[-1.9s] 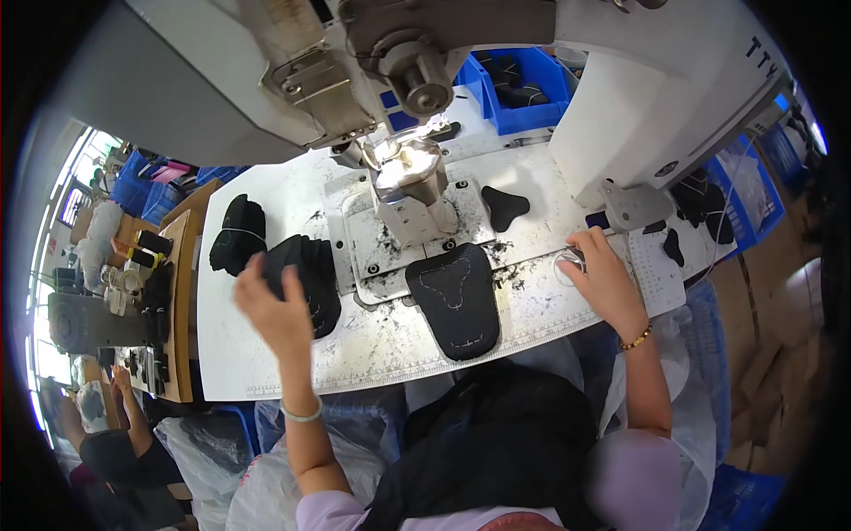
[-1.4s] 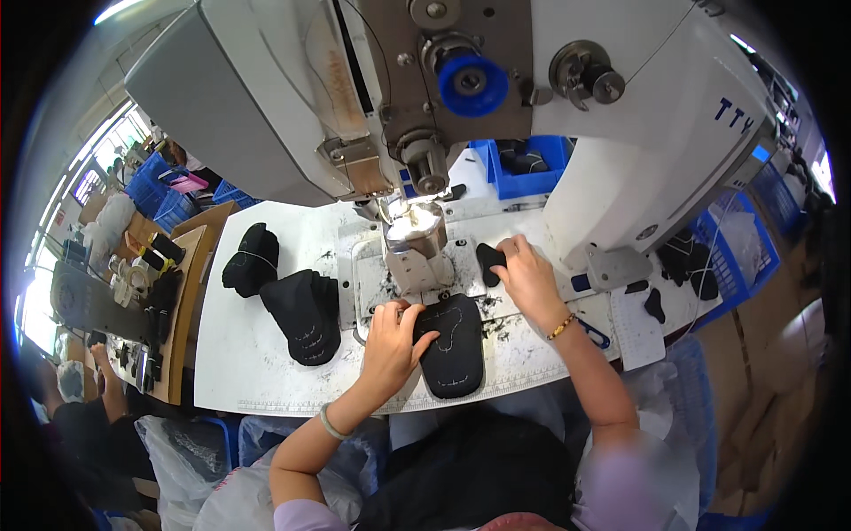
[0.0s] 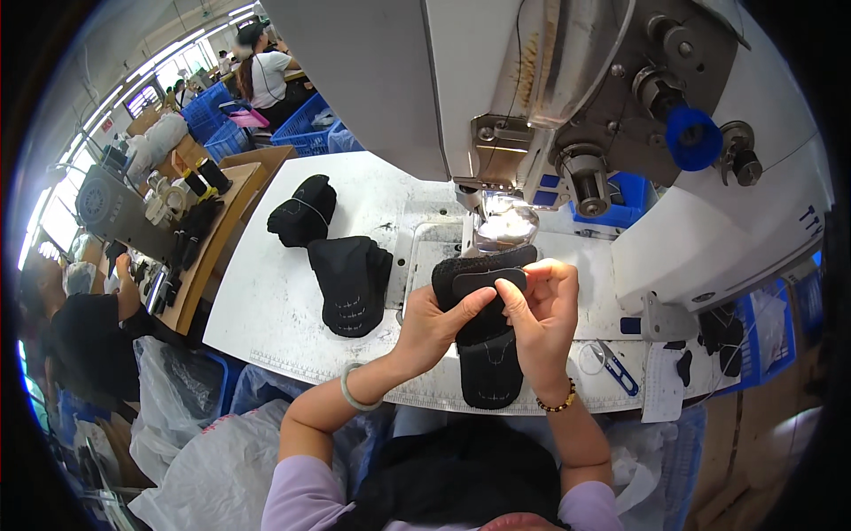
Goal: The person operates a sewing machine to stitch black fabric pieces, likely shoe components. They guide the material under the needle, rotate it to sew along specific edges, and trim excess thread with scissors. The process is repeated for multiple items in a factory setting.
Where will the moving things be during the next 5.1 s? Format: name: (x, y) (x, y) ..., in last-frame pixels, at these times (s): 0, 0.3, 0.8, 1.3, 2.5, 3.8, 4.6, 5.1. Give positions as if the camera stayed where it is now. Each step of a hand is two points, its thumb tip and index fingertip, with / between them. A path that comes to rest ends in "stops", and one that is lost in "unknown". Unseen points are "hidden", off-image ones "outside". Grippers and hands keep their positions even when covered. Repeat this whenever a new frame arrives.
black mesh shoe tongue: (481, 297) (480, 297) (481, 303) (444, 275) (475, 257) (473, 237) (463, 242) (467, 245)
small black T-shaped patch: (489, 284) (488, 284) (482, 285) (445, 248) (458, 220) (453, 219) (443, 233) (455, 247)
left hand: (483, 292)/(492, 286) (480, 289)/(490, 283) (477, 277)/(487, 280) (428, 241)/(441, 241) (465, 220)/(469, 222) (461, 215)/(473, 215) (427, 219)/(455, 219) (462, 227)/(468, 215)
right hand: (501, 286)/(529, 270) (497, 287)/(523, 270) (535, 307)/(534, 294) (485, 291)/(462, 273) (493, 275)/(492, 242) (497, 268)/(481, 250) (537, 256)/(517, 243) (542, 259)/(527, 245)

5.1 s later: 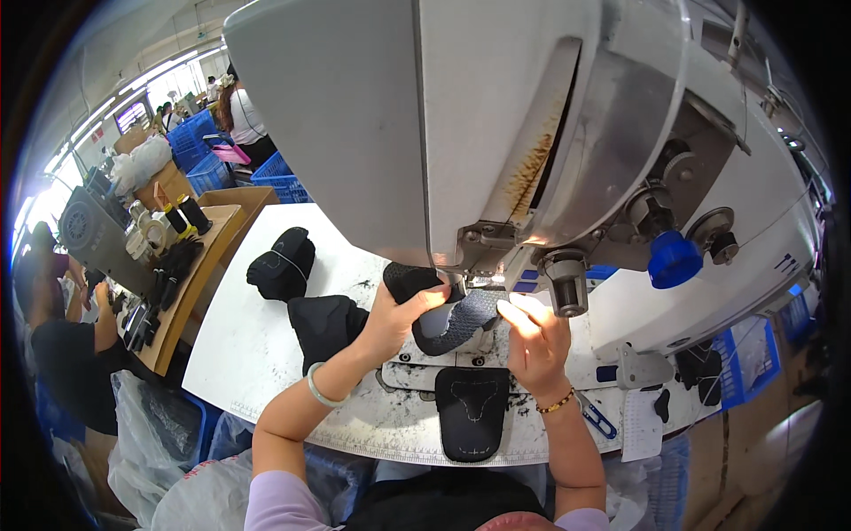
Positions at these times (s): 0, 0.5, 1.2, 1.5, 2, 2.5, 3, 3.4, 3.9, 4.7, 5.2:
black mesh shoe tongue: (445, 309) (448, 315) (451, 311) (459, 311) (457, 305) (461, 314) (458, 307) (457, 300) (456, 302) (460, 300) (435, 310)
small black T-shaped patch: (433, 313) (444, 316) (451, 311) (458, 311) (454, 301) (468, 315) (462, 302) (455, 294) (453, 297) (439, 301) (429, 304)
left hand: (440, 293)/(447, 281) (448, 299)/(452, 298) (417, 326)/(428, 307) (422, 324)/(436, 296) (440, 328)/(459, 312) (439, 340)/(461, 318) (433, 318)/(457, 300) (425, 302)/(442, 287) (425, 304)/(442, 287) (425, 312)/(448, 296) (431, 317)/(444, 292)
right hand: (518, 321)/(504, 310) (503, 332)/(487, 322) (487, 336)/(474, 328) (488, 336)/(476, 329) (494, 333)/(482, 327) (498, 336)/(489, 330) (491, 332)/(476, 319) (480, 326)/(474, 312) (479, 322)/(479, 306) stops

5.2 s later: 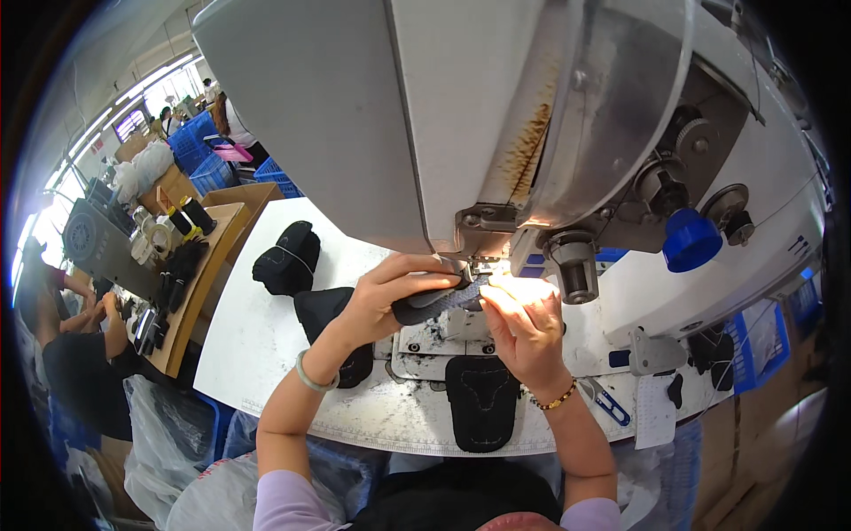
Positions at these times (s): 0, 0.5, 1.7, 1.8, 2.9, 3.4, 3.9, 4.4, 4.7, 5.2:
black mesh shoe tongue: (441, 299) (469, 311) (465, 307) (467, 302) (465, 294) (474, 292) (441, 309) (451, 313) (453, 314) (466, 314)
small black T-shaped patch: (436, 293) (465, 306) (468, 297) (469, 294) hidden hidden (443, 283) (443, 286) (442, 291) (447, 300)
left hand: (438, 306)/(450, 281) (443, 334)/(463, 296) (445, 312)/(463, 288) (446, 306)/(463, 285) (421, 299)/(453, 281) (441, 312)/(461, 284) (439, 280)/(452, 267) (444, 288)/(453, 279) (447, 290)/(453, 282) (458, 303)/(459, 290)
right hand: (482, 310)/(483, 295) (478, 341)/(480, 329) (493, 334)/(484, 320) (493, 330)/(484, 315) (486, 314)/(486, 297) (487, 310)/(488, 290) (479, 325)/(470, 305) (484, 329)/(474, 311) (493, 332)/(479, 310) (497, 332)/(495, 308)

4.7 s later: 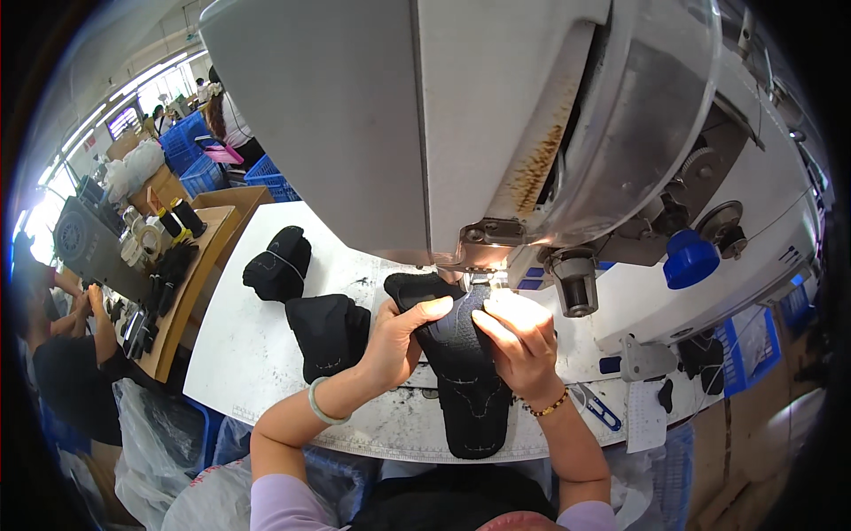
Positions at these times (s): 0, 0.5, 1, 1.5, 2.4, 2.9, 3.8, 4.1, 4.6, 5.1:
black mesh shoe tongue: (447, 323) (460, 323) (470, 324) (454, 315) (438, 337) (496, 410) (322, 343) (329, 338) stops
small black T-shaped patch: (436, 300) (441, 309) (447, 304) (439, 284) (438, 311) (493, 389) (318, 331) (327, 326) stops
left hand: (441, 299)/(447, 291) (452, 312)/(453, 299) (474, 311)/(458, 285) (448, 295)/(454, 290) (422, 315)/(429, 302) (473, 395)/(477, 380) (296, 329)/(299, 325) (309, 313)/(273, 299) (361, 363)/(318, 314) (465, 392)/(460, 362)
right hand: (486, 340)/(473, 318) (490, 341)/(489, 317) (508, 325)/(501, 303) (507, 325)/(491, 311) (485, 332)/(495, 321) (517, 393)/(516, 375) (539, 379)/(534, 366) (520, 392)/(523, 379) (537, 338)/(550, 320) (533, 333)/(548, 318)

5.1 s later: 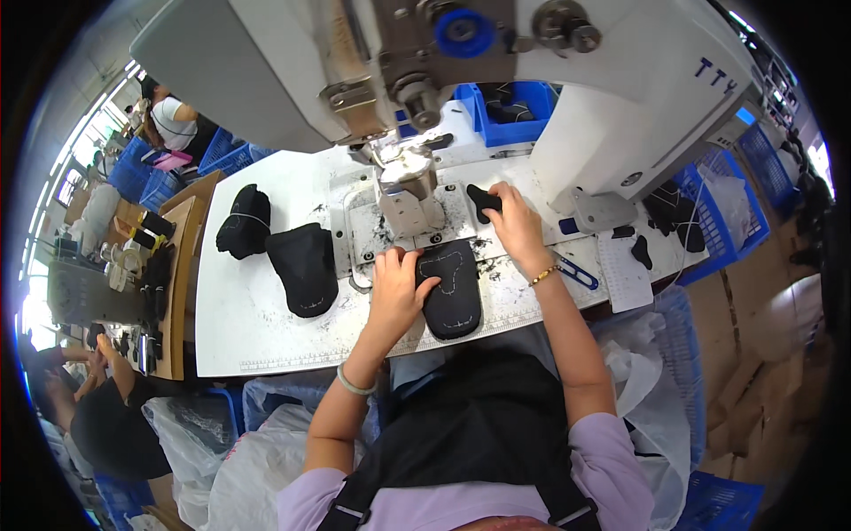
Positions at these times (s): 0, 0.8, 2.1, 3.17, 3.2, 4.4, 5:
black mesh shoe tongue: (448, 288) (417, 255) (409, 252) (381, 200) (382, 200) (378, 197) (381, 193)
small black T-shaped patch: (483, 202) (420, 253) (408, 238) (359, 179) stops
left hand: (433, 280)/(420, 253) (392, 235)/(398, 232) (412, 243)/(418, 241) (367, 173)/(375, 168) stops
right hand: (486, 212)/(495, 195) (444, 259)/(451, 250) (430, 235)/(445, 237) (413, 215)/(400, 189) (414, 214)/(402, 190) (433, 218)/(397, 190) (441, 211)/(406, 197)

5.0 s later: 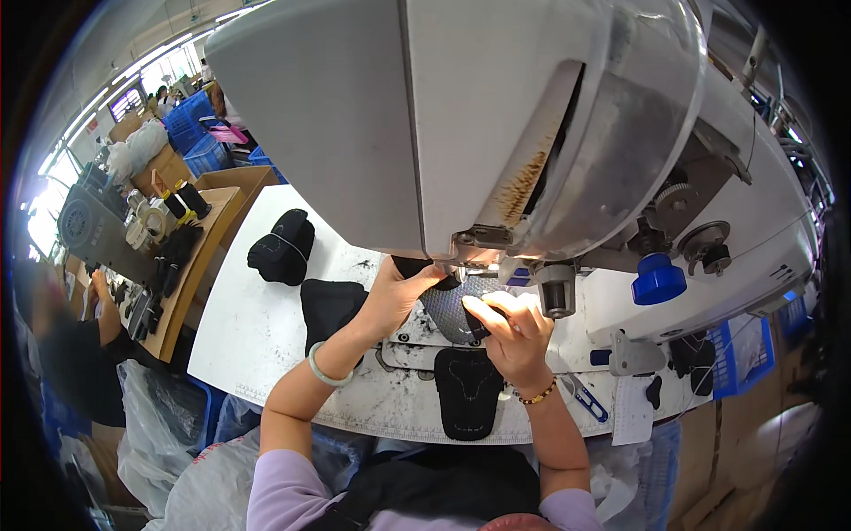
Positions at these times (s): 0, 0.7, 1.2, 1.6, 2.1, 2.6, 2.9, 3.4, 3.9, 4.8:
small black T-shaped patch: (431, 272) (418, 276) (415, 289) (423, 289) (426, 293) (439, 297) (448, 299) (456, 296) (468, 297) (452, 283)
left hand: (441, 268)/(450, 258) (442, 273)/(450, 268) (441, 278)/(444, 270) (409, 266)/(428, 263) (441, 283)/(442, 277) (454, 288)/(455, 288) (397, 323)/(407, 308) (441, 323)/(463, 303) (436, 326)/(462, 303) (423, 292)/(445, 279)
right hand: (495, 323)/(469, 304) (479, 319)/(464, 306) (503, 309)/(491, 299) (505, 300)/(499, 291) (524, 291)/(523, 279) (474, 319)/(473, 336) (474, 316)/(470, 328) (506, 314)/(508, 311) (510, 315)/(495, 308) (475, 315)/(472, 301)

